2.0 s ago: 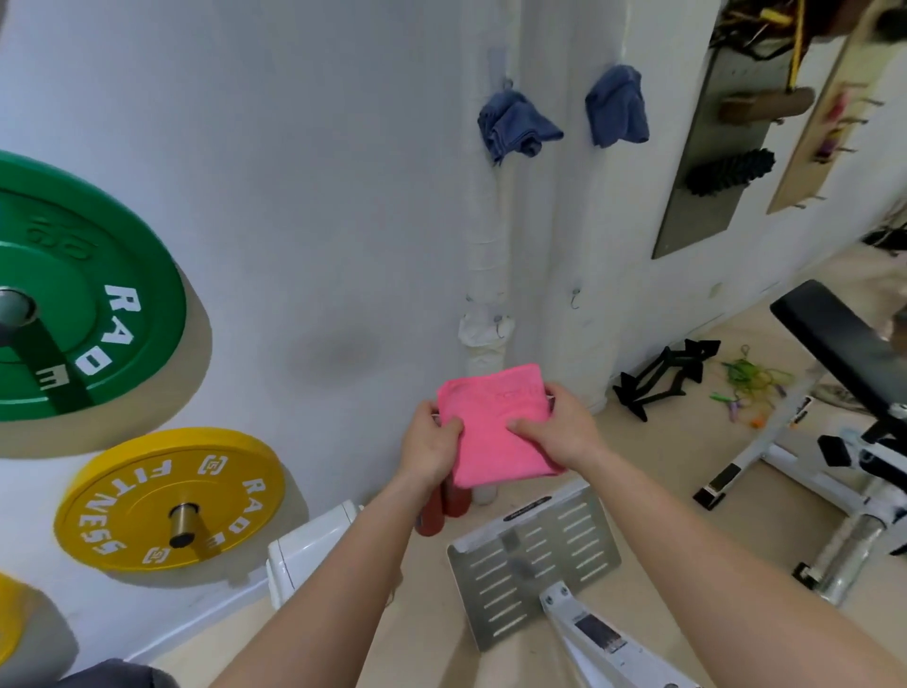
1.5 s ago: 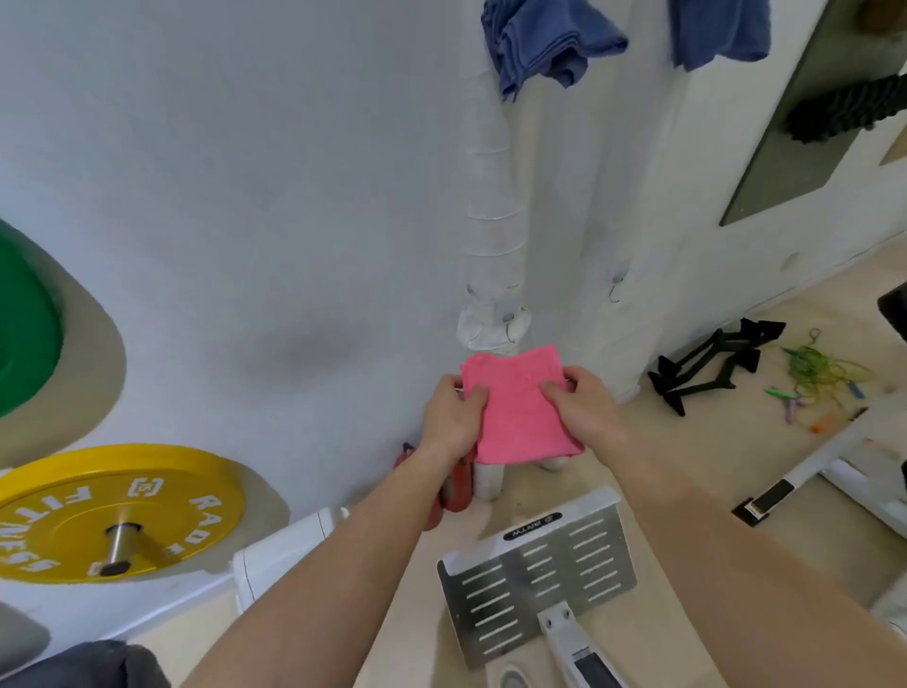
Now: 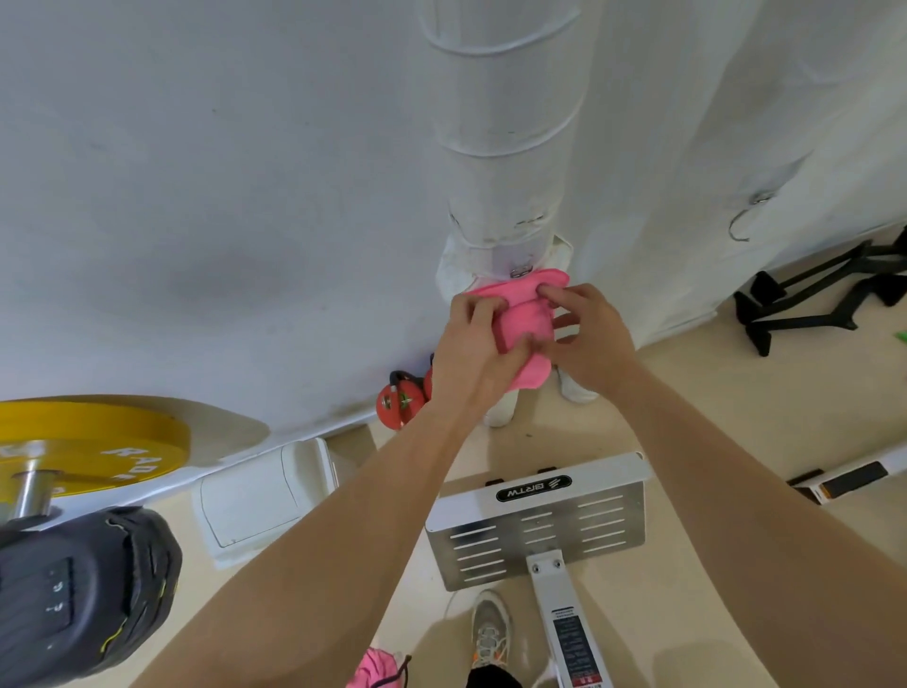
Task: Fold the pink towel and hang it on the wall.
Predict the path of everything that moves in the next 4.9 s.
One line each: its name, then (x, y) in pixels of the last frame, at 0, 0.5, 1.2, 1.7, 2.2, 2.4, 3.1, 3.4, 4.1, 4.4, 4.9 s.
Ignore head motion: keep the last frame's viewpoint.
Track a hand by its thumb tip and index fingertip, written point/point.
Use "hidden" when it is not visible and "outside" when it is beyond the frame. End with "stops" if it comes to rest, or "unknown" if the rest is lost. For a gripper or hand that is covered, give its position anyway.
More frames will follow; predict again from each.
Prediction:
pink towel: (376, 671) (376, 671) (376, 671) (376, 671) (376, 671) (376, 671) (376, 671) (376, 671) (365, 672) outside outside
left hand: (527, 338)/(505, 311) (517, 323)/(512, 316) (508, 317)/(511, 304) (508, 328)/(505, 301) (457, 351)/(435, 306) (370, 440)/(349, 383) outside outside outside outside outside
right hand: (530, 340)/(537, 292) (540, 321)/(541, 303) (528, 321)/(527, 291) (534, 327)/(535, 276) (526, 352)/(526, 299) (452, 429)/(461, 371) outside outside (336, 687)/(338, 675) outside outside

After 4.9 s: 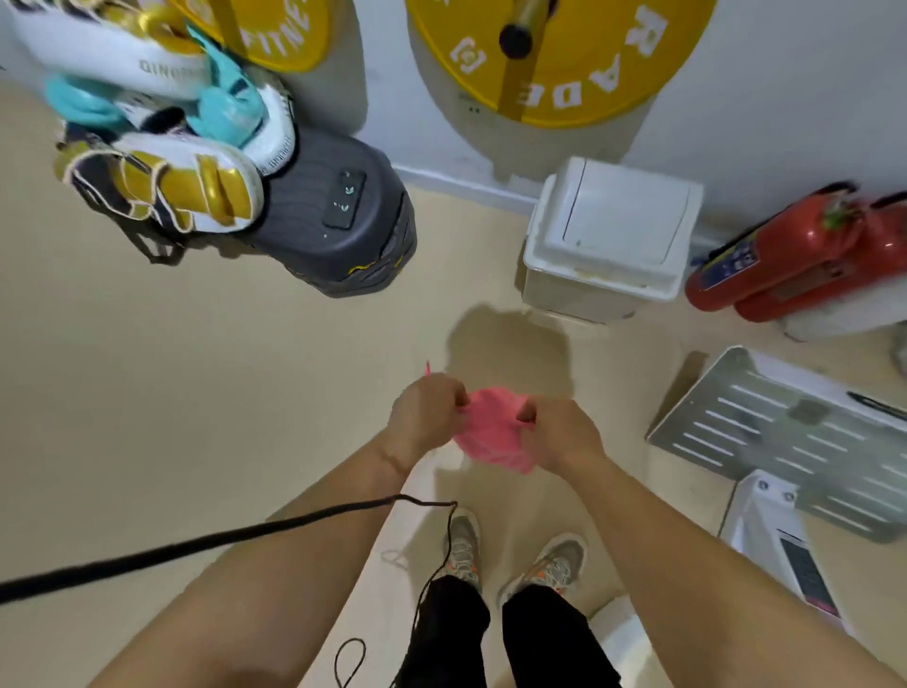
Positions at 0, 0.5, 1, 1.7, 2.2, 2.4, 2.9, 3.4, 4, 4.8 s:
pink towel: (495, 426) (703, 360) (852, 347) outside outside outside outside outside outside (721, 424)
left hand: (460, 410)/(464, 411) outside/(837, 329) unknown
right hand: (528, 430)/(519, 433) outside unknown

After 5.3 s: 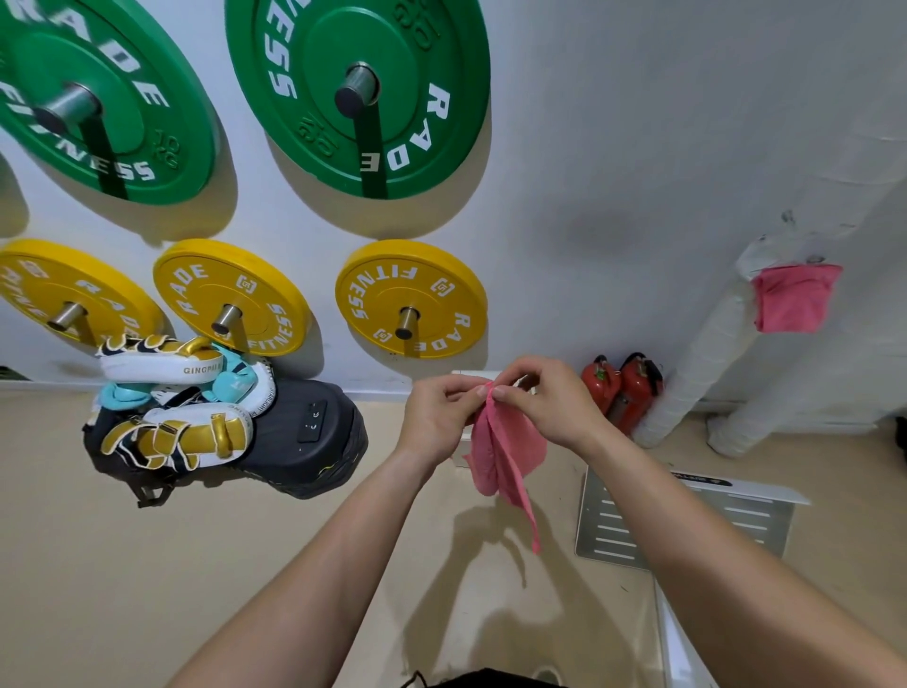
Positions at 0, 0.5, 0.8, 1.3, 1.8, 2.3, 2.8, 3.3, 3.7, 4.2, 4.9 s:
pink towel: (505, 451) (485, 441) (472, 406) (446, 417) (435, 415) (474, 423) (501, 396) (510, 478) (512, 480) (513, 473) (501, 453)
left hand: (486, 389)/(496, 388) (466, 362)/(477, 358) (439, 330)/(453, 330) (428, 324)/(440, 321) (395, 325)/(406, 320) (348, 364)/(356, 362) (384, 355)/(387, 355) (503, 418)/(503, 418) (505, 438)/(504, 429) (462, 430)/(474, 427) (448, 420)/(442, 426)
right hand: (492, 392)/(495, 392) (492, 391)/(503, 402) (514, 460)/(492, 467) (481, 464)/(483, 454) (500, 474)/(511, 484) (558, 391)/(555, 358) (606, 341)/(609, 344) (520, 418)/(520, 424) (510, 440)/(507, 433) (523, 432)/(520, 425) (520, 412)/(513, 413)

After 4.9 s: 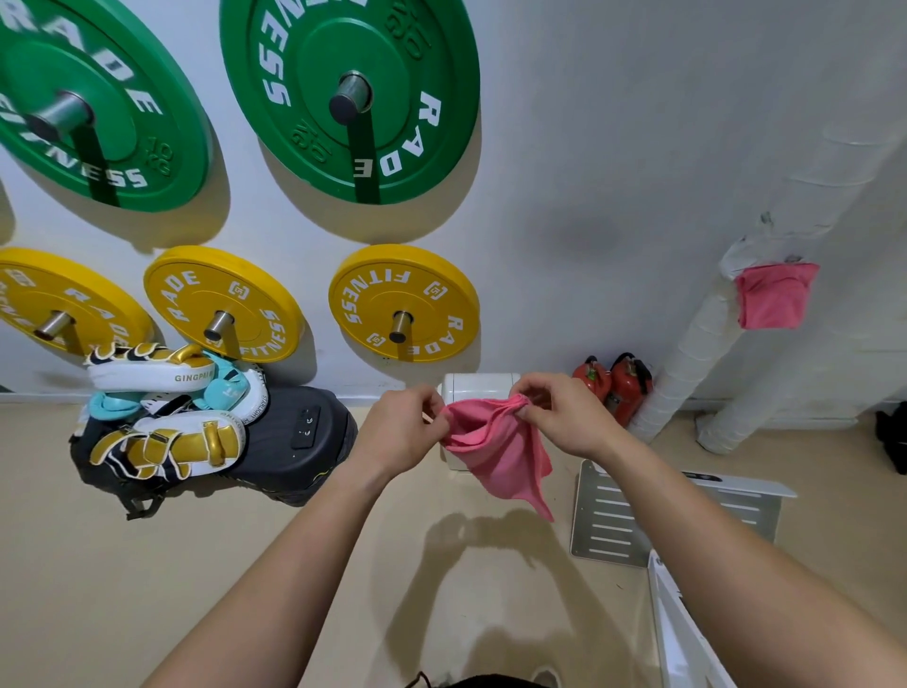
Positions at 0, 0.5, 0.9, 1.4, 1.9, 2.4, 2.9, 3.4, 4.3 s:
pink towel: (499, 447) (508, 446) (466, 444) (482, 433) (499, 417) (456, 432) (505, 406) (508, 381) (502, 447)
left hand: (447, 417)/(441, 422) (442, 437)/(441, 434) (450, 427)/(454, 429) (441, 394)/(450, 393) (455, 385)/(454, 380) (473, 361)/(473, 349) (481, 426)/(471, 406) (410, 391)/(406, 391) (500, 401)/(505, 413)
right hand: (516, 407)/(510, 408) (518, 405)/(509, 406) (518, 416)/(510, 417) (525, 376)/(516, 379) (523, 364)/(518, 368) (488, 401)/(480, 373) (481, 310)/(482, 320) (599, 313)/(598, 311) (504, 419)/(509, 419)

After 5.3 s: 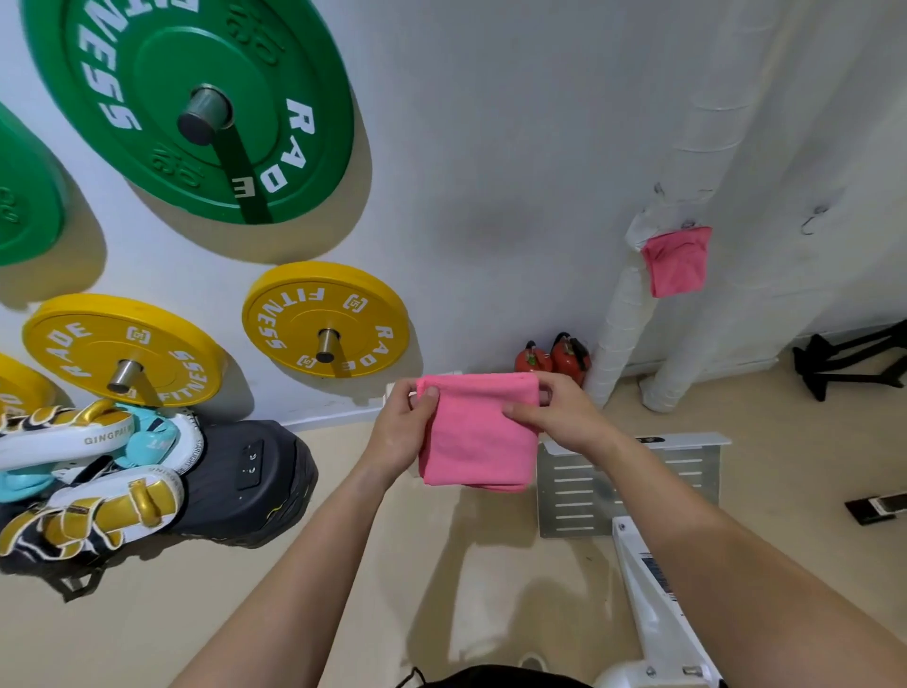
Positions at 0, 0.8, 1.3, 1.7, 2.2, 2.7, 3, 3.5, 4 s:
pink towel: (479, 430) (648, 316) (796, 261) (829, 226) (805, 242) (816, 242) (810, 252) stops
left hand: (437, 388)/(436, 392) (644, 292)/(632, 296) (774, 243)/(767, 238) (817, 212)/(804, 207) (790, 221)/(783, 225) (817, 228)/(811, 214) (808, 233)/(805, 223) (813, 219)/(804, 231) (801, 224)/(796, 232)
right hand: (504, 411)/(501, 393) (632, 286)/(654, 282) (818, 254)/(828, 247) (859, 220)/(851, 217) (826, 234)/(831, 233) (823, 233)/(824, 218) (817, 237)/(804, 233) (829, 221)/(813, 229) (817, 222)/(809, 228)

